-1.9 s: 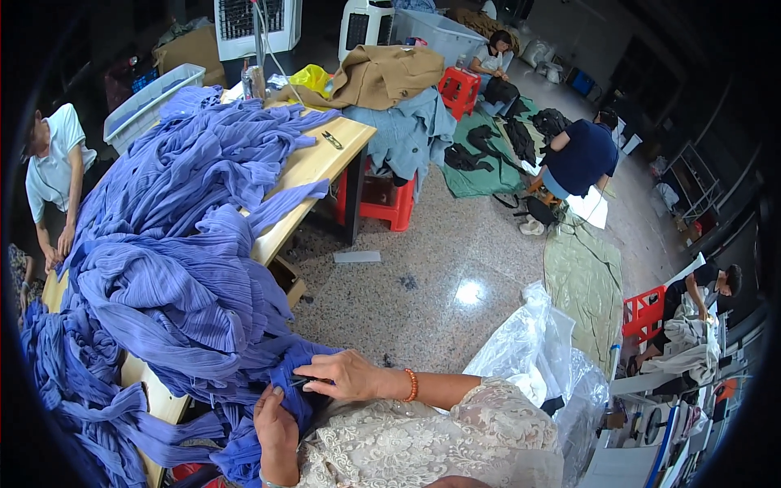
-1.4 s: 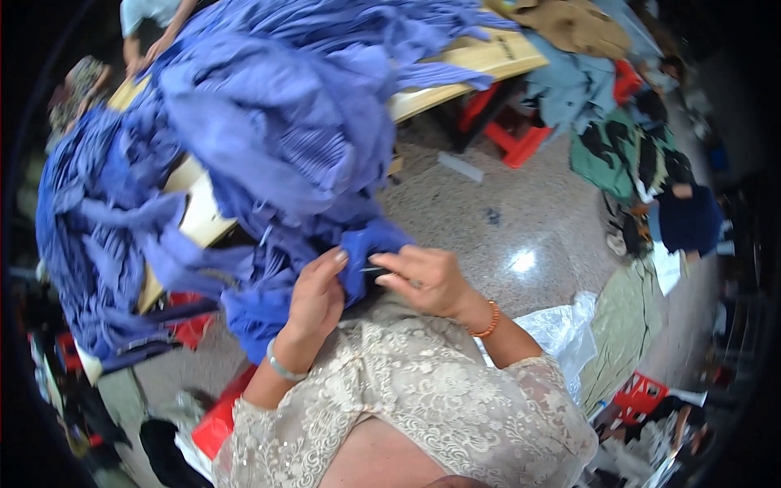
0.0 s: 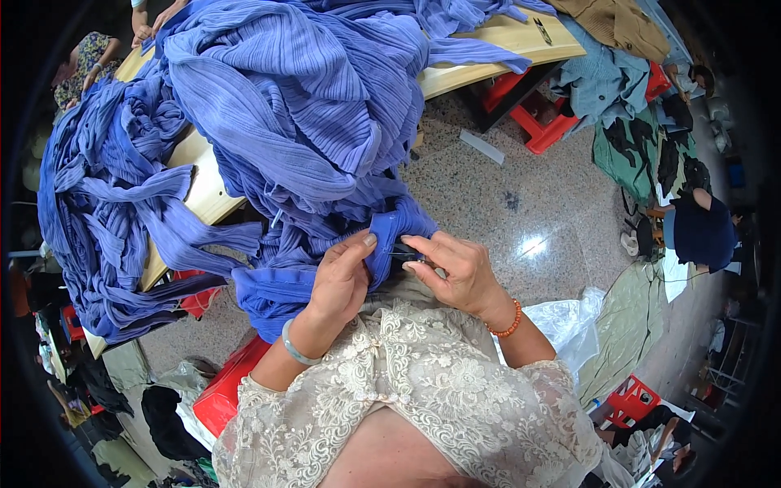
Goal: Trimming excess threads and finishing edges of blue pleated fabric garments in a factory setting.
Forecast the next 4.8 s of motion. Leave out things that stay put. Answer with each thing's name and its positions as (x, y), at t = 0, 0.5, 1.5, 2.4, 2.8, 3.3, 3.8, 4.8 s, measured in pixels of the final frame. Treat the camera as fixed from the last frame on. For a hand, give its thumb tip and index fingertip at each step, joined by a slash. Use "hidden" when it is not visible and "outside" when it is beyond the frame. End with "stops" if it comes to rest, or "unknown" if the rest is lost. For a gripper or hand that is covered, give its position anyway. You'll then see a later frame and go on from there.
black thread snips: (406, 253) (425, 247) (423, 258) (403, 242) (406, 241) (403, 241) (409, 245) (410, 247)

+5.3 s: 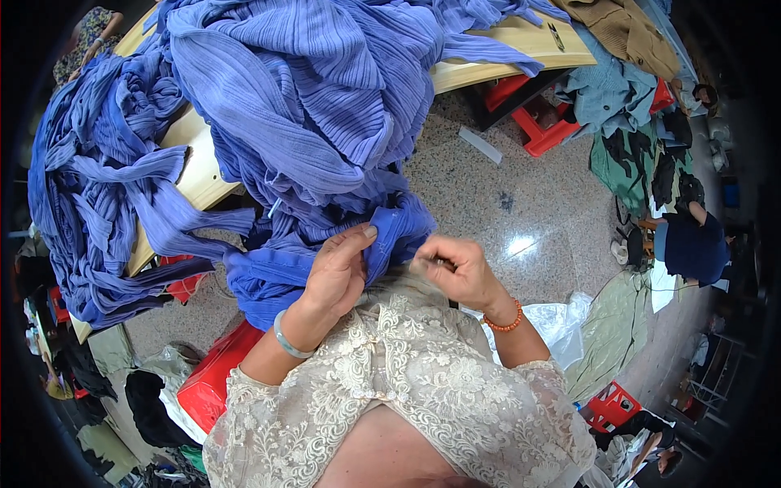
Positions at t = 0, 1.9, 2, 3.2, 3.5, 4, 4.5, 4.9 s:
blue pleated garment: (388, 227) (368, 251) (368, 249) (370, 247) (370, 246) (371, 243) stops
black thread snips: (433, 261) (403, 241) (403, 240) (401, 247) (399, 249) stops
left hand: (371, 229)/(385, 224) (349, 252)/(374, 246) (347, 251)/(372, 243) (355, 254)/(377, 241) (359, 260)/(379, 240) (358, 251)/(381, 239) (359, 245)/(381, 237) (361, 244)/(380, 239)
right hand: (416, 270)/(418, 263) (400, 253)/(398, 221) (403, 255)/(402, 224) (402, 256)/(402, 227) (399, 262)/(398, 231) (397, 265)/(397, 235) stops

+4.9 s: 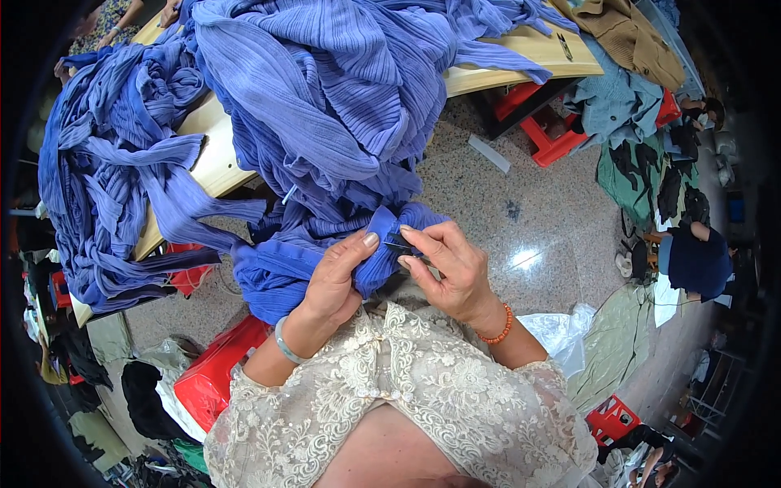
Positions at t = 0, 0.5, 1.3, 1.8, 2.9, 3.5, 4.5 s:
blue pleated garment: (383, 229) (386, 233) (384, 233) (385, 232) (390, 236) (379, 260) (393, 244)
black thread snips: (405, 245) (410, 232) (413, 249) (410, 249) (416, 249) (411, 233) (429, 207)
left hand: (371, 235)/(390, 231) (378, 239)/(397, 231) (375, 247)/(391, 233) (378, 246)/(392, 233) (381, 251)/(396, 237) (364, 266)/(377, 263) (382, 260)/(395, 244)
right hand: (409, 259)/(409, 230) (411, 244)/(413, 216) (416, 262)/(411, 235) (415, 262)/(410, 236) (408, 261)/(408, 229) (396, 244)/(382, 220) (417, 226)/(416, 224)

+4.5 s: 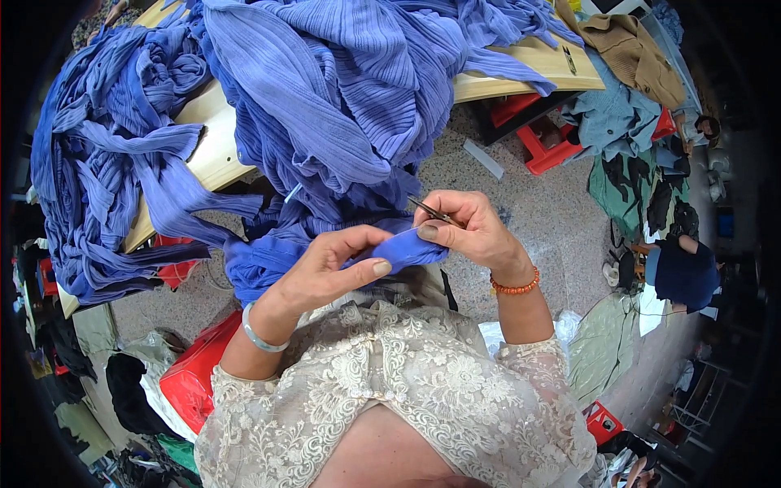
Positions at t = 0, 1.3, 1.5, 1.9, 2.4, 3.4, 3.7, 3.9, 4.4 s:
blue pleated garment: (397, 249) (390, 236) (390, 236) (390, 238) (395, 235) (399, 232) (399, 227) (398, 227) (402, 232)
black thread snips: (434, 213) (417, 236) (415, 236) (413, 241) (419, 231) (423, 239) (420, 240) (420, 239) (425, 233)
left hand: (386, 264)/(398, 248) (378, 230)/(387, 228) (378, 230)/(387, 228) (381, 232)/(389, 231) (385, 239)/(394, 233) (389, 245)/(399, 238) stops
right hand: (422, 232)/(420, 229) (420, 251)/(422, 222) (420, 251)/(421, 222) (417, 256)/(418, 226) (418, 244)/(421, 215) (425, 250)/(425, 224) (420, 255)/(423, 225) (421, 253)/(424, 223) (427, 246)/(430, 220)

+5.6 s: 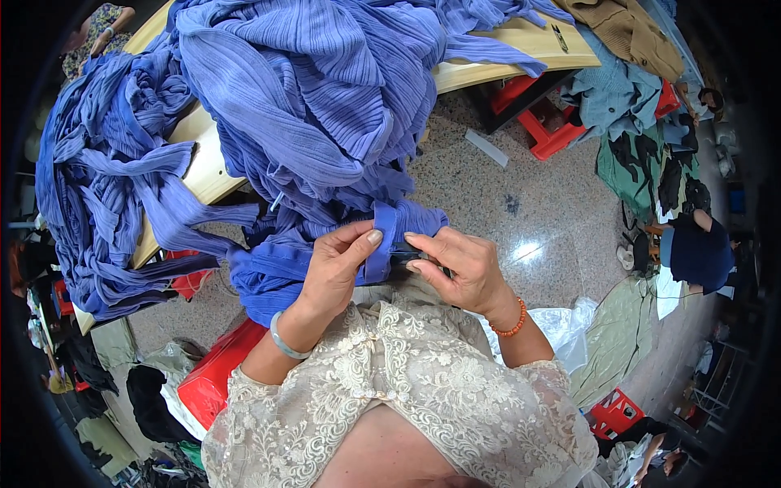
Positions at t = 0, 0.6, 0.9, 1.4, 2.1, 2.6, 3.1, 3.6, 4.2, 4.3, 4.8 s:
blue pleated garment: (387, 232) (388, 228) (390, 226) (390, 228) (393, 223) (382, 237) (332, 269) (323, 267) (336, 264) (338, 262) (334, 256)
black thread snips: (411, 254) (419, 247) (415, 247) (409, 251) (416, 243) (486, 209) (351, 238) (369, 215) (358, 207) (354, 206) (344, 209)
left hand: (375, 234)/(386, 224) (377, 233)/(387, 221) (381, 235)/(391, 224) (380, 234)/(389, 223) (384, 239)/(394, 229) (369, 241)/(380, 231) (309, 268)/(323, 267) (302, 271)/(314, 262) (324, 277)/(345, 265) (327, 277)/(350, 269) (319, 264)/(344, 262)
right hand: (419, 265)/(415, 238) (421, 263)/(423, 235) (418, 262)/(421, 234) (417, 264)/(412, 238) (397, 258)/(411, 238) (463, 202)/(459, 206) (343, 256)/(328, 243) (362, 237)/(362, 236) (344, 228)/(337, 225) (343, 227)/(333, 223) (332, 227)/(322, 220)

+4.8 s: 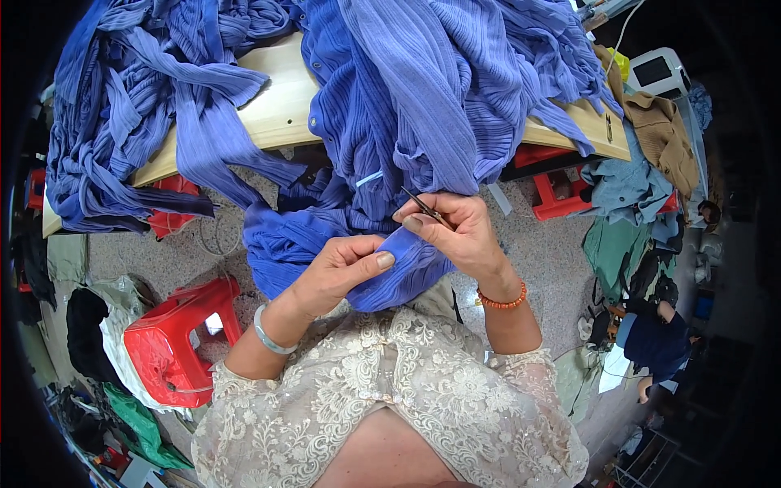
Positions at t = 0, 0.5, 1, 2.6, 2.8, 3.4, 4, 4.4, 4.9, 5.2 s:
blue pleated garment: (402, 251) (403, 246) (384, 233) (386, 241) (386, 242) (389, 243) (390, 244) (391, 244) stops
black thread snips: (428, 211) (435, 215) (416, 237) (411, 241) (410, 242) (417, 238) (416, 238) (417, 236) (420, 228) (419, 230)
left hand: (387, 255)/(404, 259) (386, 244)/(403, 245) (369, 225)/(388, 227) (376, 226)/(391, 229) (377, 227)/(392, 230) (382, 226)/(396, 229) stops
right hand: (412, 223)/(400, 214) (414, 220)/(407, 203) (415, 256)/(420, 222) (416, 255)/(419, 227) (415, 256)/(417, 228) (420, 253)/(424, 224) (419, 253)/(423, 225) (420, 251)/(425, 225) (423, 243)/(429, 215) (420, 243)/(426, 215)

